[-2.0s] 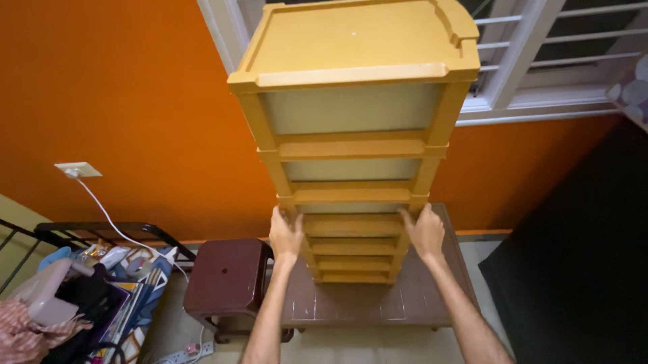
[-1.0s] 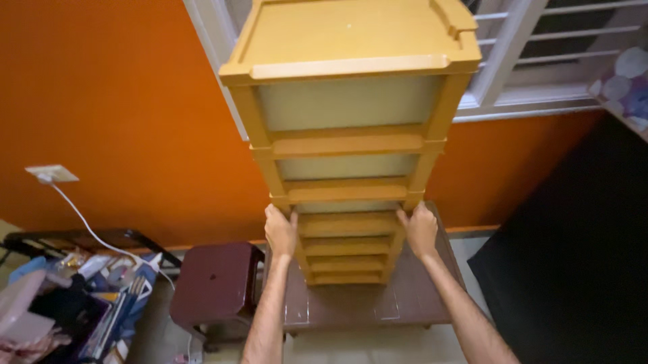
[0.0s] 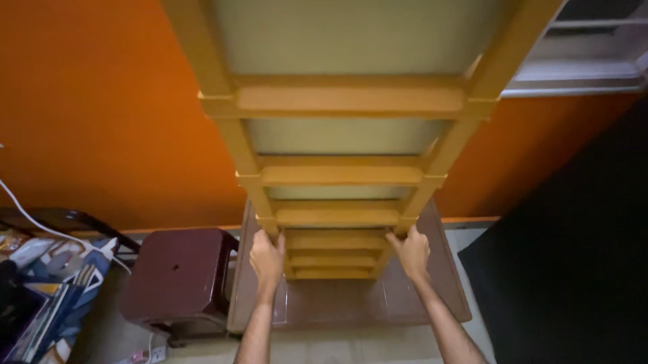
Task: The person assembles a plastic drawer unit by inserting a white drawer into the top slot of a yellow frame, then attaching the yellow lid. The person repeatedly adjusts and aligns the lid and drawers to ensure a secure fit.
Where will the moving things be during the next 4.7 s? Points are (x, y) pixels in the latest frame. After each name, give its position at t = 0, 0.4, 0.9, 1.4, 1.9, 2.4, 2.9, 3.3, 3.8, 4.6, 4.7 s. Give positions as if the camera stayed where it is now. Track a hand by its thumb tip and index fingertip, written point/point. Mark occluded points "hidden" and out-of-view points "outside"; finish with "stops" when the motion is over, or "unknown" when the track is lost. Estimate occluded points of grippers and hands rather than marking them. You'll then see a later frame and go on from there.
yellow plastic drawer frame with lid: (342, 157) (336, 157) (337, 178) (337, 179) (338, 194) (340, 202) (330, 156) (332, 148) (336, 156) (324, 165) (323, 165)
white plastic drawer: (349, 35) (349, 35) (349, 35) (349, 35) (349, 35) (349, 35) (349, 35) (349, 35) (345, 50) (279, 89) (288, 87)
white plastic drawer: (344, 135) (344, 135) (344, 135) (344, 135) (344, 135) (344, 135) (344, 135) (344, 135) (342, 152) (280, 188) (291, 190)
white plastic drawer: (339, 192) (339, 192) (339, 192) (339, 192) (339, 192) (339, 192) (339, 192) (339, 192) (342, 227) (277, 261) (289, 265)
white plastic drawer: hidden hidden hidden hidden hidden hidden hidden (340, 247) (340, 262) (282, 292) (293, 297)
left hand: (282, 234)/(271, 234) (275, 244)/(265, 236) (286, 257)/(272, 248) (286, 261)/(272, 250) (292, 273)/(277, 262) (289, 275)/(281, 270) (255, 257)/(248, 246) (227, 126)/(204, 107) (237, 167)/(213, 140) (389, 220)/(371, 211) (401, 212)/(390, 201)
right hand: (389, 236)/(404, 231) (385, 249)/(407, 247) (386, 259)/(397, 254) (384, 260)/(396, 256) (376, 275)/(399, 271) (382, 281)/(396, 280) (397, 305)/(411, 288) (444, 182)/(494, 143) (410, 161)/(480, 87) (437, 125)/(418, 122) (389, 155)/(408, 139)

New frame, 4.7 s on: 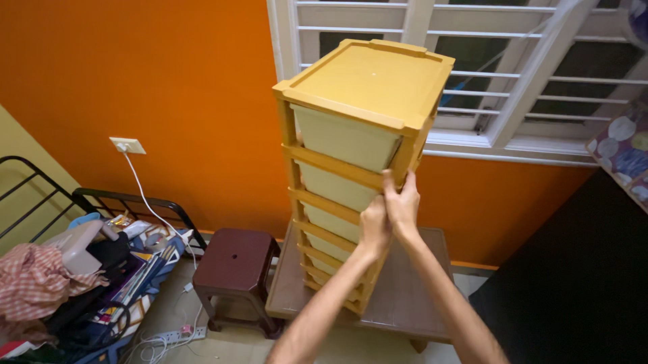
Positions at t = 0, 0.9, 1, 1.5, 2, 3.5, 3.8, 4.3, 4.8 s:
yellow plastic drawer frame with lid: (354, 185) (373, 182) (373, 184) (371, 183) (373, 182) (376, 185) (367, 180) stops
white plastic drawer: (344, 136) (383, 139) (381, 140) (380, 138) (380, 138) (389, 139) (397, 141) (381, 140) (375, 141)
white plastic drawer: (336, 187) (370, 188) (370, 189) (369, 187) (369, 187) (376, 190) (388, 192) (375, 192) (364, 191)
white plastic drawer: (330, 222) (364, 224) (364, 224) (364, 222) (364, 222) (369, 219) (382, 223) (398, 220) (356, 218)
white plastic drawer: (327, 248) (359, 249) (358, 250) (360, 247) (360, 247) (364, 241) (377, 245) hidden hidden
white plastic drawer: (325, 268) (355, 269) (355, 270) (356, 265) (356, 265) (360, 263) (372, 268) hidden hidden
left hand: (393, 208)/(388, 201) (323, 140)/(314, 120) (322, 141)/(312, 123) (321, 154)/(314, 137) (322, 181)/(316, 168) (329, 219)/(325, 204) (352, 234)/(338, 223) (368, 244)/(356, 233) (309, 164)/(285, 152)
right hand: (388, 174)/(401, 169) (441, 142)/(452, 137) (441, 141)/(449, 144) (427, 160)/(435, 154) (421, 191)/(430, 185) (415, 221)/(421, 217) (423, 209)/(425, 204) (357, 216)/(368, 211) (368, 227)/(379, 222)

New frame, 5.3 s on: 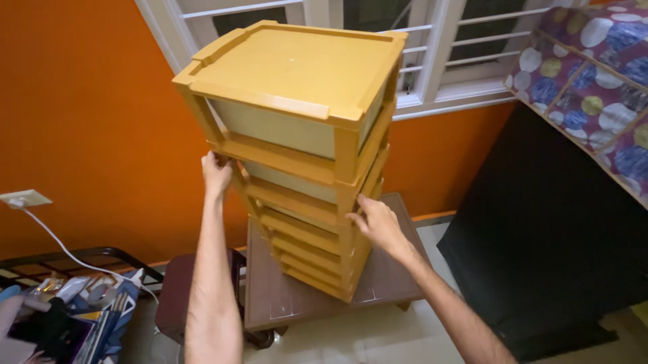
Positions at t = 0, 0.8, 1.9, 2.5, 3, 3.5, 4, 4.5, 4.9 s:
yellow plastic drawer frame with lid: (309, 177) (288, 178) (312, 177) stops
white plastic drawer: (283, 129) (258, 142) (306, 123) (297, 135) (299, 183) (307, 216) (305, 155) (300, 136) (300, 136)
white plastic drawer: (292, 184) (263, 198) (312, 178) (316, 233) (316, 233) (316, 233) (316, 233) (316, 233) (311, 181)
white plastic drawer: (297, 217) (250, 219) (315, 220) (316, 230) (321, 261) stops
white plastic drawer: hidden hidden (316, 254) (320, 284) stops
white plastic drawer: hidden hidden (320, 268) (315, 285) hidden hidden hidden hidden hidden
left hand: (232, 163)/(226, 153) (308, 207)/(291, 209) (249, 172)/(239, 156) (285, 222)/(282, 215) (257, 214)/(226, 193) (284, 221)/(223, 219) (297, 205)/(281, 178) (309, 199)/(277, 169) (287, 189)/(264, 176)
right hand: (350, 216)/(358, 207) (356, 162)/(355, 149) (375, 162)/(378, 159) (346, 111)/(329, 99) (360, 171)/(341, 157) (343, 247)/(363, 202) (316, 213)/(323, 172) (319, 197)/(340, 165) (365, 170)/(350, 159)

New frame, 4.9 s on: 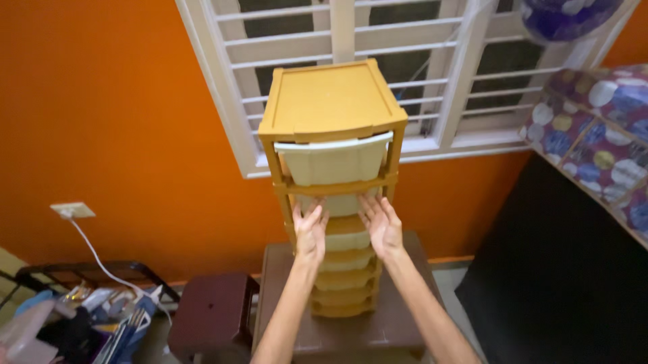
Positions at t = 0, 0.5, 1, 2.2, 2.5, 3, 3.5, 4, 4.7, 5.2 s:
white plastic drawer: (339, 204) (340, 200) (345, 225) (342, 211) stops
white plastic drawer: (344, 241) (344, 241) (344, 241) (344, 241) (344, 241) (340, 245) (345, 264) (350, 283) (341, 246) (342, 247)
left hand: (318, 210)/(298, 199) (317, 206)/(301, 196) (322, 238)/(312, 224) (328, 228)/(313, 211) (312, 237)/(307, 226) (302, 244)/(307, 239) (304, 290)/(315, 283) (313, 326)/(314, 313) (305, 252)/(303, 245) (301, 266)/(310, 267)
right hand: (387, 199)/(374, 190) (392, 193)/(372, 184) (399, 223)/(381, 219) (391, 213)/(371, 205) (390, 231)/(379, 230) (383, 237)/(363, 237) (384, 283)/(373, 279) (393, 320)/(387, 323) (380, 246)/(367, 240) (383, 263)/(361, 268)

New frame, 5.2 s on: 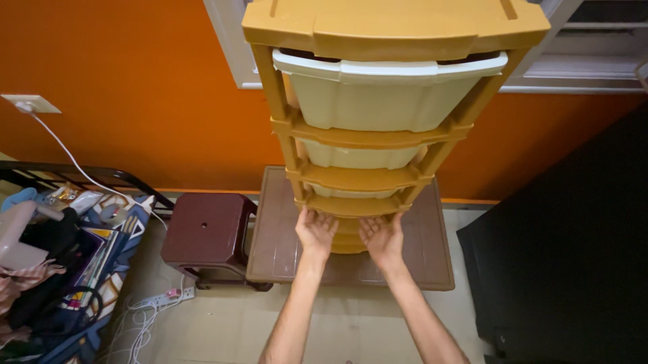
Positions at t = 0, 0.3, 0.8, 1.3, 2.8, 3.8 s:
white plastic drawer: (350, 218) (355, 235) (357, 269) (357, 228) hidden hidden
white plastic drawer: hidden hidden hidden hidden (352, 265) (349, 229)
left hand: (305, 208)/(315, 206) (312, 246)/(322, 241) (305, 311)/(320, 301) (307, 246)/(316, 234) (305, 308)/(317, 301) (314, 227)/(321, 223)
right hand: (402, 214)/(373, 213) (409, 255)/(378, 251) (418, 315)/(383, 312) (416, 247)/(378, 237) (403, 306)/(374, 299) (400, 234)/(375, 227)

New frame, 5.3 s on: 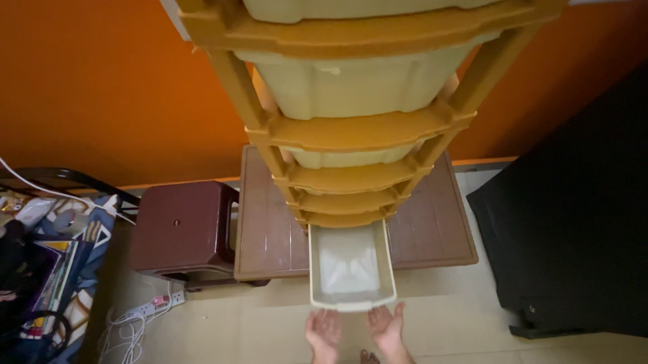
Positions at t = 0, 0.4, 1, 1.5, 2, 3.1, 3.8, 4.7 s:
yellow plastic drawer frame with lid: (354, 116) (354, 116) (354, 116) (354, 116) (354, 116) (356, 56) (361, 69) (353, 77)
white plastic drawer: (364, 8) (364, 8) (364, 8) (364, 8) (364, 8) outside outside outside
white plastic drawer: (356, 88) (356, 88) (356, 88) (356, 88) (356, 88) (353, 96) (356, 102) (312, 114)
white plastic drawer: (349, 157) (349, 157) (349, 157) (349, 157) (349, 157) (347, 161) (352, 162) (324, 174)
white plastic drawer: hidden hidden hidden (341, 205) (341, 205) (339, 198) (342, 200) (323, 215)
left hand: (310, 309)/(324, 301) (309, 292)/(324, 285) (317, 241)/(325, 235) (282, 268)/(283, 262) outside outside outside outside
right hand: (406, 297)/(375, 296) (400, 283)/(375, 283) (398, 223)/(379, 220) (509, 220)/(486, 213) outside outside outside outside

